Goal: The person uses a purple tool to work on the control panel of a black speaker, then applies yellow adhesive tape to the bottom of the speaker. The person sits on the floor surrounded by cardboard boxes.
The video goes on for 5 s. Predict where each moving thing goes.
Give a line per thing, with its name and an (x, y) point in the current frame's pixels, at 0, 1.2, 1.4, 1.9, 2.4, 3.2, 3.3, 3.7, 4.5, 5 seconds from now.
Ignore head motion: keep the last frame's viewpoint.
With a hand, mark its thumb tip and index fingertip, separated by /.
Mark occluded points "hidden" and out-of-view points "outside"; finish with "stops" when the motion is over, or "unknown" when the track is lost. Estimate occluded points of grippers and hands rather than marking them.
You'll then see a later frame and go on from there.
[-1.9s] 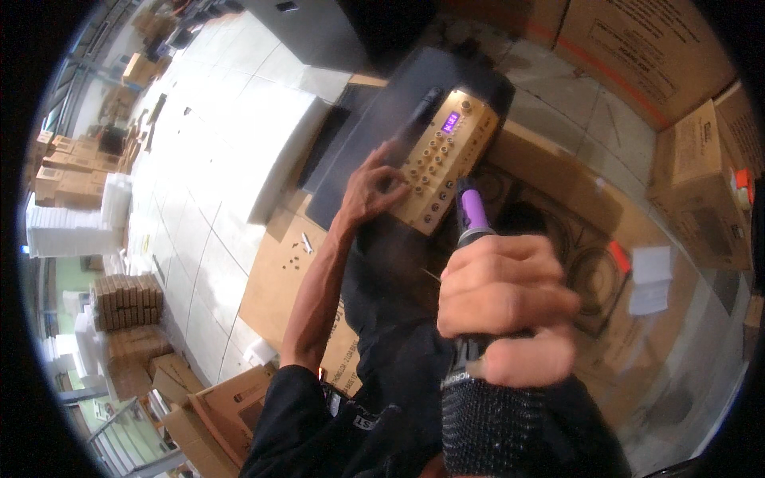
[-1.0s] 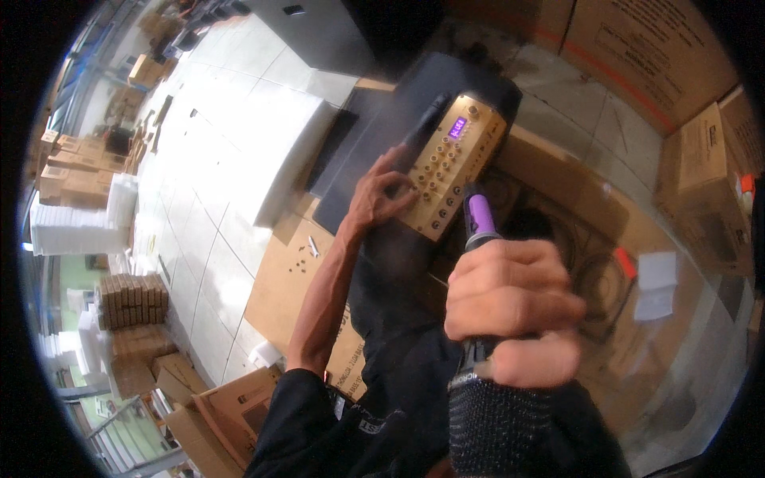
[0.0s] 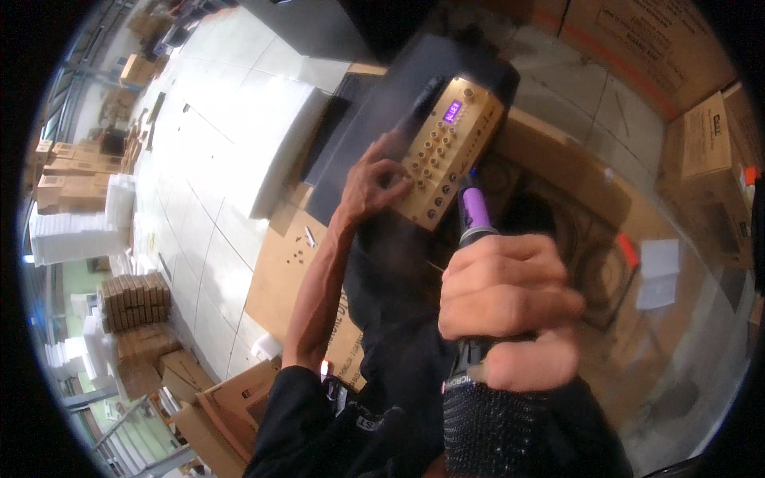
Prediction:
black wireless microphone with purple end: (489, 337) (490, 317) (501, 317) (513, 327) (508, 331) (504, 328) (504, 328) (506, 333) (506, 335) (518, 334)
right hand: (430, 352)/(491, 358) (446, 354)/(494, 347) (464, 353)/(500, 338) (459, 345)/(508, 348) (455, 348)/(506, 349) (449, 348)/(501, 347) (449, 348)/(501, 347) (446, 353)/(504, 349) (457, 361)/(502, 354) (473, 355)/(519, 350)

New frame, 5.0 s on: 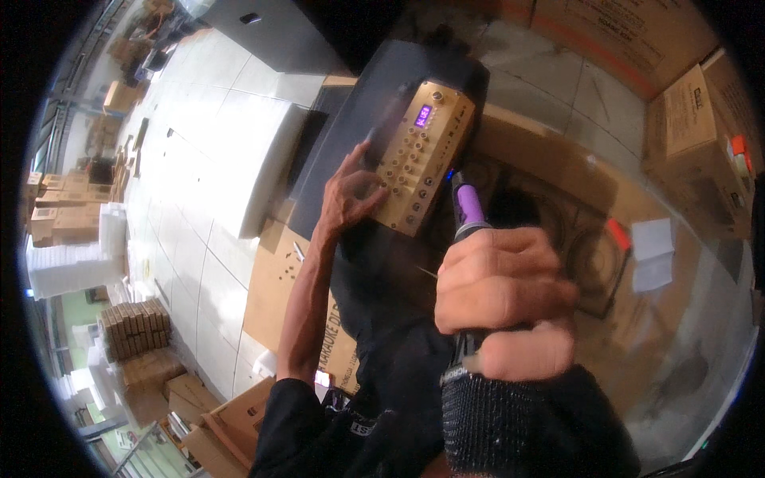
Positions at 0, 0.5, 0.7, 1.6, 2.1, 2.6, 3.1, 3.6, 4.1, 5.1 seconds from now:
black wireless microphone with purple end: (482, 332) (475, 335) (472, 332) (458, 322) (457, 320) (483, 324) (514, 327) (530, 336) (500, 366) (533, 455)
left hand: (381, 192)/(378, 181) (381, 192)/(378, 181) (382, 192)/(378, 181) (384, 193)/(380, 182) (384, 192)/(378, 181) (404, 162)/(392, 146) (421, 142)/(416, 131) stops
right hand: (439, 356)/(482, 349) (421, 354)/(477, 355) (422, 354)/(472, 354) (412, 347)/(461, 341) (416, 346)/(457, 335) (443, 357)/(481, 335) (485, 366)/(504, 337) (456, 366)/(508, 339) (425, 447)/(500, 425) (387, 446)/outside

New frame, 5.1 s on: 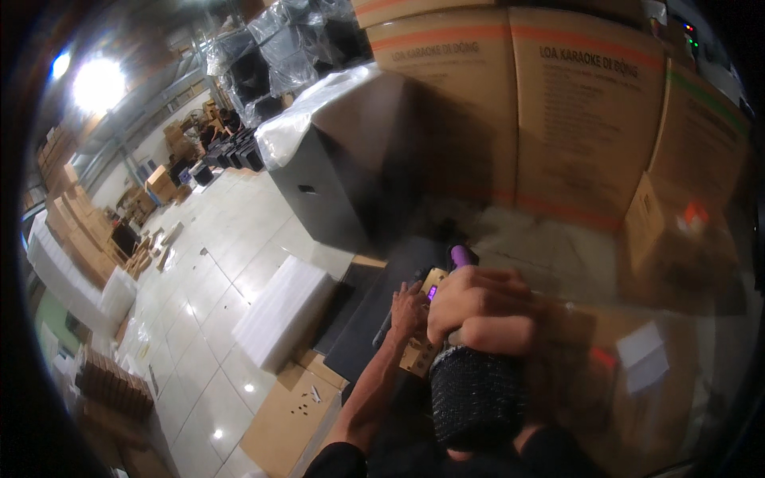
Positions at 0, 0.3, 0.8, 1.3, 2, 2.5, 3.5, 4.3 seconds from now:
black wireless microphone with purple end: (473, 344) (474, 346) (437, 355) (413, 357) (436, 382) (446, 387) (449, 378) (448, 380)
left hand: (430, 308)/(428, 301) (431, 306)/(428, 300) (432, 307)/(433, 296) (432, 303)/(431, 293) (428, 306)/(430, 296) (433, 310)/(431, 300) (433, 313)/(429, 305) (402, 293)/(391, 283)
right hand: (427, 379)/(433, 343) (428, 372)/(452, 344) (394, 389)/(416, 354) (393, 404)/(404, 355) (406, 402)/(431, 382) (425, 402)/(445, 387) (434, 398)/(448, 380) (430, 404)/(449, 392)

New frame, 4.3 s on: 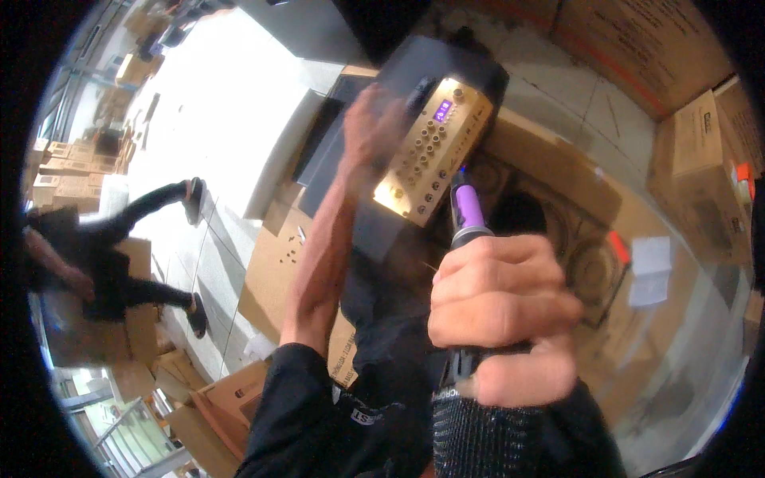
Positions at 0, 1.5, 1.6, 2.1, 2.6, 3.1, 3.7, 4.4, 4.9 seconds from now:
black wireless microphone with purple end: (479, 337) (471, 340) (474, 341) (477, 365) (473, 415) (429, 350) (562, 292) (315, 381) (321, 379)
black speaker with gold control panel: (404, 141) (408, 143) (408, 142) (409, 143) (410, 143) (438, 110) (401, 149) (375, 160) (377, 158)
left hand: (402, 107)/(387, 94) (342, 137)/(336, 148) (341, 137)/(335, 147) (340, 138)/(333, 155) (339, 140)/(330, 152) (327, 141)/(315, 145) (327, 143)/(318, 149) (334, 143)/(326, 149) (335, 142)/(325, 148)
right hand: (434, 382)/(478, 376) (417, 391)/(470, 386) (417, 387)/(475, 382) (413, 388)/(479, 399) (402, 434)/(455, 438) (399, 408)/(418, 300) (574, 307)/(545, 254) (300, 459)/(284, 457) (302, 454)/(289, 460)

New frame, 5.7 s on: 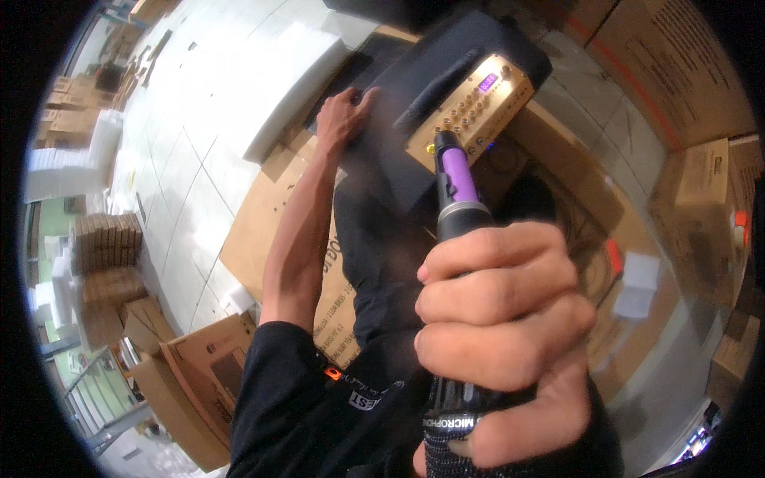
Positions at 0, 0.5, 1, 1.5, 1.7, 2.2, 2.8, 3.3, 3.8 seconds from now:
black wireless microphone with purple end: (470, 323) (481, 313) (480, 312) (474, 311) (472, 310) (473, 307) (476, 306) stops
right hand: (405, 444)/(458, 455) (416, 429)/(466, 438) (421, 421)/(467, 428) unknown

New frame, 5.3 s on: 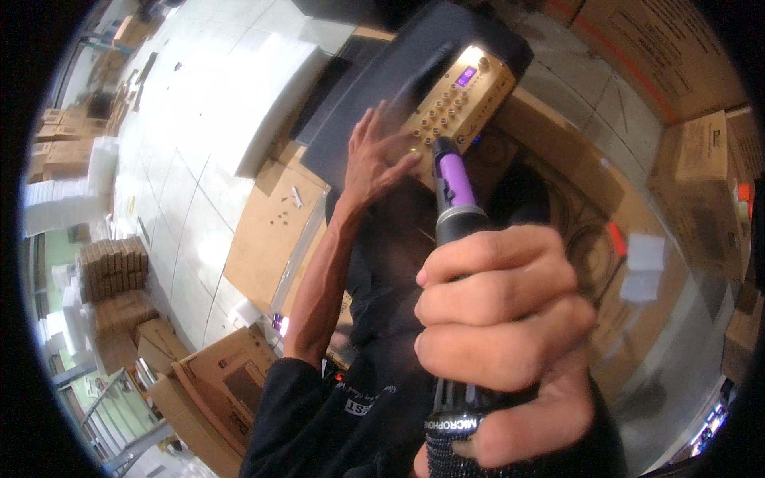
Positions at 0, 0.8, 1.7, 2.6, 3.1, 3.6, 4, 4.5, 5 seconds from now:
black wireless microphone with purple end: (470, 325) (546, 167) (340, 393) hidden hidden hidden hidden hidden hidden
black speaker with gold control panel: (418, 108) (418, 108) (418, 108) (437, 121) (473, 78) (482, 119) (483, 129) (564, 209) (564, 209)
left hand: (418, 161)/(409, 132) (448, 151)/(445, 122) (328, 362)/(332, 367) (352, 180)/(370, 201) (372, 135)/(397, 140) (347, 126)/(360, 124) (310, 127)/(320, 116) (512, 218)/(516, 195) (558, 305)/(563, 300)
right hand: (413, 447)/(457, 465) (675, 111)/(549, 72) (446, 142)/(454, 127) (441, 70)/(450, 88) (489, 66)/(513, 85) (478, 103)/(497, 88) (627, 291)/(633, 290) (482, 389)/(487, 397) (433, 441)/(429, 446)

